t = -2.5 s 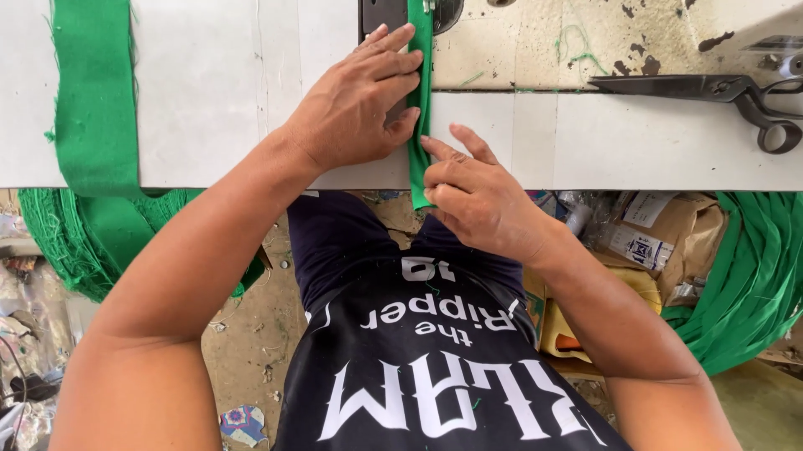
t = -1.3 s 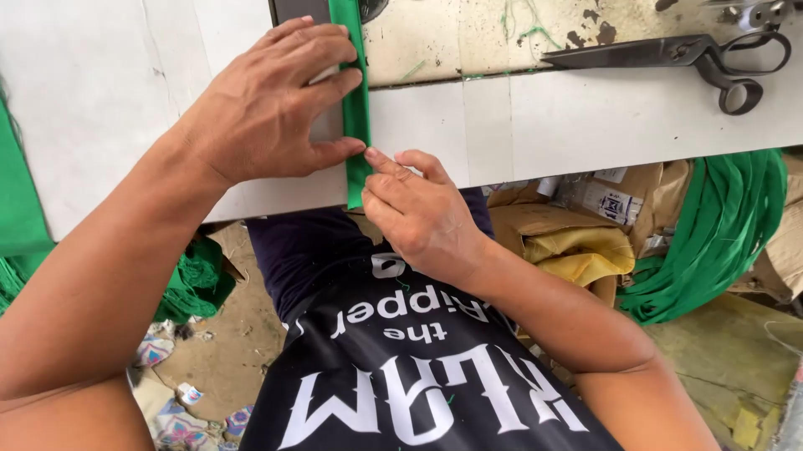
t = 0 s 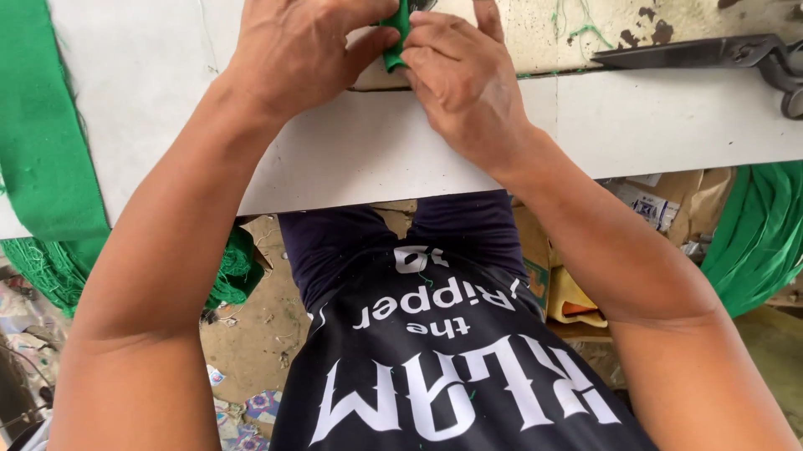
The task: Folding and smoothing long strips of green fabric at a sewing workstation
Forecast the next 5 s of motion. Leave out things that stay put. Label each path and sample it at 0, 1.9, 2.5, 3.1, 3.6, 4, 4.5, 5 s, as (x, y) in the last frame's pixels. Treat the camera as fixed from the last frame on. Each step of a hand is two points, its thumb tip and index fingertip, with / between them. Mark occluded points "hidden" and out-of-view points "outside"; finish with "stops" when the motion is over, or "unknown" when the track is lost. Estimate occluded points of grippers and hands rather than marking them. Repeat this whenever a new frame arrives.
folded green fabric strip: (397, 35) outside stops
long green fabric strip: (48, 138) hidden (267, 152) (326, 160) (249, 308) (341, 347) (326, 324) (384, 433)
right hand: (398, 61)/(404, 63) (419, 117)/(427, 75) (332, 231)/(330, 211) (491, 211)/(489, 203) (298, 289)/(282, 229) (421, 305)/(406, 278) (373, 303)/(353, 273) (428, 352)/(453, 328)

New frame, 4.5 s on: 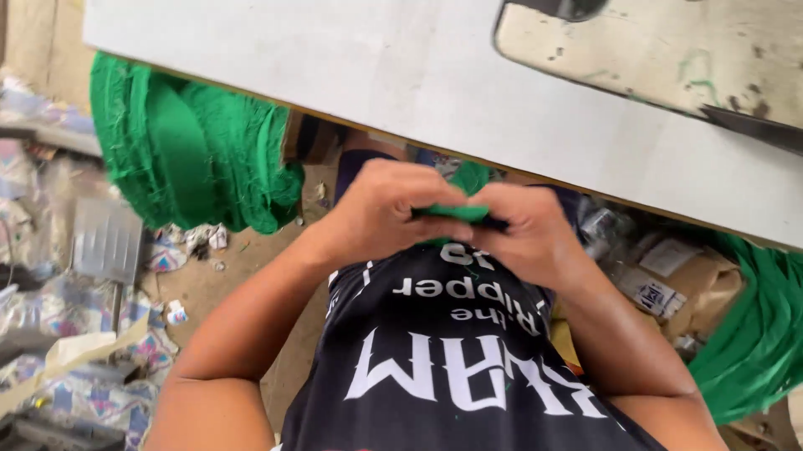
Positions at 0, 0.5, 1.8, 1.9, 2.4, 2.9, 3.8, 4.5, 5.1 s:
long green fabric strip: (462, 207) (565, 236) (618, 225) (619, 231) (644, 227) (628, 171) (608, 134) (532, 227) (516, 228)
left hand: (468, 226)/(467, 202) (573, 258)/(595, 213) (625, 214)/(649, 199) (617, 211)/(654, 201) (620, 216)/(643, 197) (619, 162)/(601, 157) (573, 150)/(599, 145) (543, 220)/(561, 203) (542, 210)/(545, 202)
right hand: (463, 234)/(459, 199) (545, 257)/(577, 241) (605, 237)/(641, 223) (612, 236)/(631, 219) (700, 233)/(658, 216) (652, 182)/(655, 193) (598, 146)/(605, 142) (543, 211)/(543, 200) (512, 234)/(512, 218)

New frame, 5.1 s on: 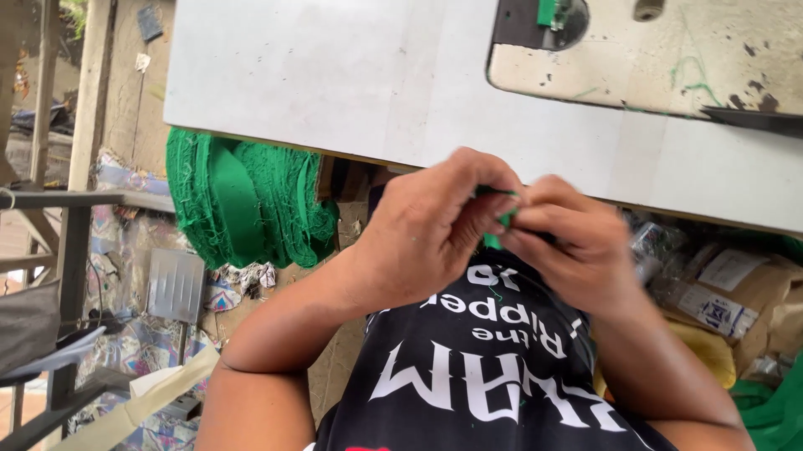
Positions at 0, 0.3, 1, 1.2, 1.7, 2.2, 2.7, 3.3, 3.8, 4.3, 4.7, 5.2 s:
long green fabric strip: (501, 225) (512, 225) (480, 206) (481, 204) (510, 169) (533, 140) (535, 134) (530, 146) (526, 151) (525, 147) (540, 139) (534, 170)
left hand: (505, 202)/(510, 197) (519, 224)/(519, 228) (487, 157)/(486, 157) (494, 149)/(494, 151) (532, 97)/(518, 88) (558, 50)/(553, 44) (571, 37)/(538, 47) (553, 52)/(552, 34) (553, 47)/(553, 30) (555, 35)/(554, 18) stops
right hand: (507, 235)/(506, 221) (529, 251)/(522, 237) (507, 200)/(507, 199) (489, 192)/(504, 188) (514, 191)/(536, 176) (545, 119)/(547, 98) (547, 107)/(552, 84) (543, 98)/(551, 77) (541, 95)/(550, 72) (542, 87)/(555, 56) (528, 230)/(541, 204) (513, 259)/(517, 264)

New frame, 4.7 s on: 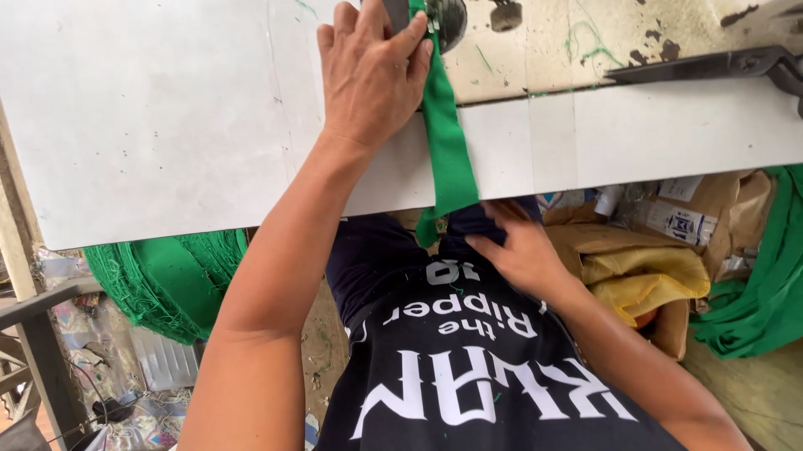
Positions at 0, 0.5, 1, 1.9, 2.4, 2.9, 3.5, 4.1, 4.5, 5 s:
long green fabric strip: (449, 153) (452, 190) (447, 205) (421, 147) (437, 174) (452, 206) (448, 214) (444, 220) stops
left hand: (426, 42)/(422, 19) (425, 43)/(421, 22) (422, 41)/(421, 29) (416, 239)/(395, 214) (457, 279)/(446, 271) (447, 282)/(454, 284) (464, 308)/(446, 288) (444, 314)/(434, 302) stops
right hand: (470, 239)/(478, 203) (460, 283)/(466, 284) (445, 322)/(461, 330) (448, 207)/(440, 197) (443, 268)/(456, 266) (481, 305)/(473, 302) (466, 290)/(459, 289) (462, 298)/(471, 301) (450, 305)/(458, 310) (456, 299)/(457, 314)

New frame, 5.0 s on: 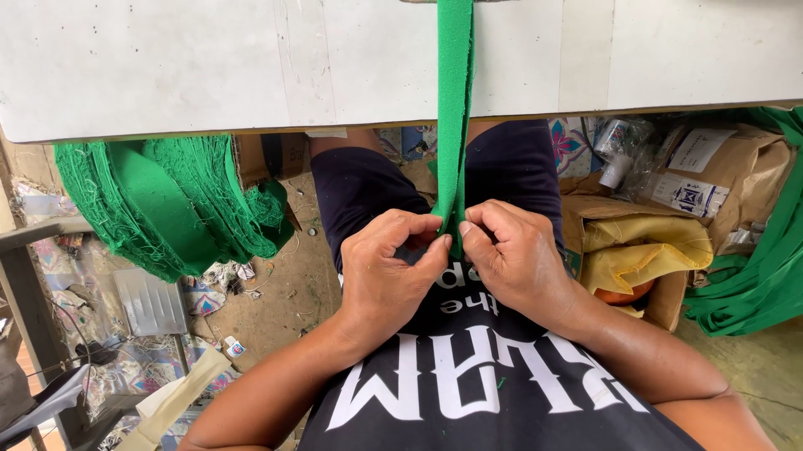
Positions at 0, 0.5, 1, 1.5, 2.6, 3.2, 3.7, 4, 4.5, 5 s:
long green fabric strip: (453, 125) (451, 123) (447, 118) (451, 116) (480, 85) (481, 86) (471, 91) (467, 93) (460, 97) (471, 70)
left hand: (450, 234)/(442, 222) (448, 231)/(447, 224) (454, 239)/(445, 220) (440, 236)/(447, 224) (494, 118)/(481, 122) (491, 120)/(464, 136) (479, 125)/(459, 141) (483, 135)/(465, 141) (467, 135)/(461, 141) (465, 17)/(456, 16)
right hand: (465, 216)/(465, 235) (455, 223)/(456, 238) (463, 235)/(438, 236) (471, 210)/(457, 206) (494, 203)/(488, 214) (486, 215)/(481, 215) (479, 232)/(484, 231) (477, 234)/(478, 228) (489, 213)/(474, 212) (482, 198)/(497, 211)

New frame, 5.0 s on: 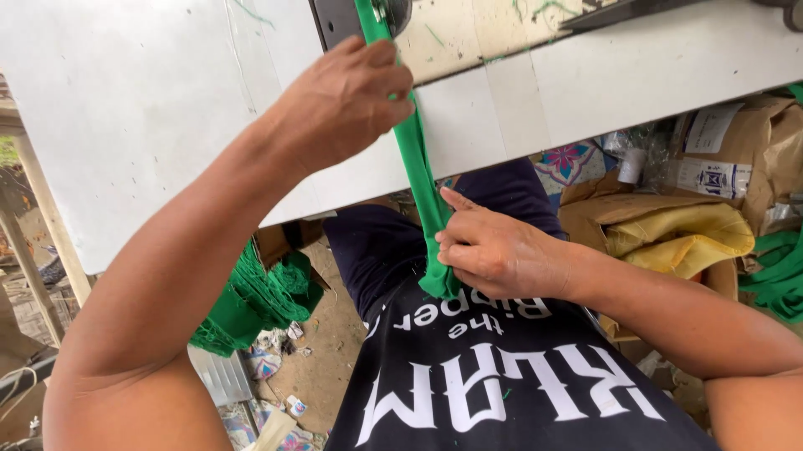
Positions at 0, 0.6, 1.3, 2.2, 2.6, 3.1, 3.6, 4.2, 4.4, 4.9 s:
long green fabric strip: (412, 150) (411, 146) (405, 151) (398, 152) (400, 145) (392, 119) (398, 120) (392, 120) (387, 102) (392, 109)
left hand: (399, 108)/(391, 110) (388, 100)/(380, 121) (390, 98)/(387, 116) (399, 109)/(389, 76) (414, 154)/(398, 113) (406, 123)/(390, 77) (402, 119)/(385, 86) (407, 132)/(397, 96) (396, 100)/(387, 64) (394, 114)/(390, 92)
right hand: (445, 253)/(463, 261) (454, 246)/(470, 259) (426, 250)/(440, 267) (425, 261)/(424, 264) (423, 261)/(421, 262) (413, 227)/(413, 228) (418, 207)/(422, 208) (411, 192)/(403, 187) (403, 161)/(392, 153) (404, 139)/(404, 145)

